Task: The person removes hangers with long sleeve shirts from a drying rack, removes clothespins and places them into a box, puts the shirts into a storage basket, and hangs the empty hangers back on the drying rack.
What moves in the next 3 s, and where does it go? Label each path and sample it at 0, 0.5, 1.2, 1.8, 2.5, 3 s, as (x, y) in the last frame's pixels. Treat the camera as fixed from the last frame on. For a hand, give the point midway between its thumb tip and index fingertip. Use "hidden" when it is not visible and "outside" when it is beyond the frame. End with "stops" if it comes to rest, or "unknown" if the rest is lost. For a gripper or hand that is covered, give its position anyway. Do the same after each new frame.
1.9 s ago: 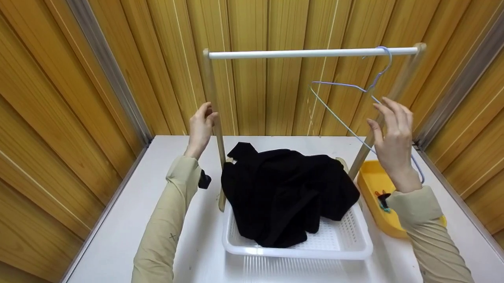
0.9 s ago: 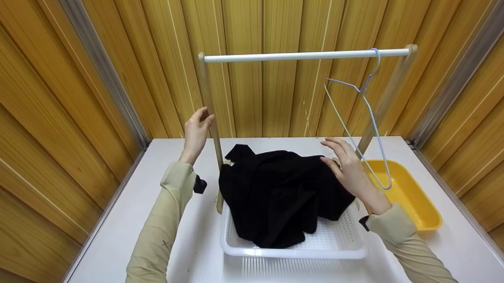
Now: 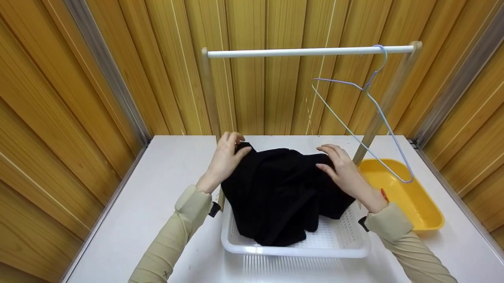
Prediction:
left hand: (251, 146) (266, 165) (257, 166) (257, 170) (250, 165) unknown
right hand: (322, 159) (314, 167) (315, 166) (316, 168) (320, 169) unknown

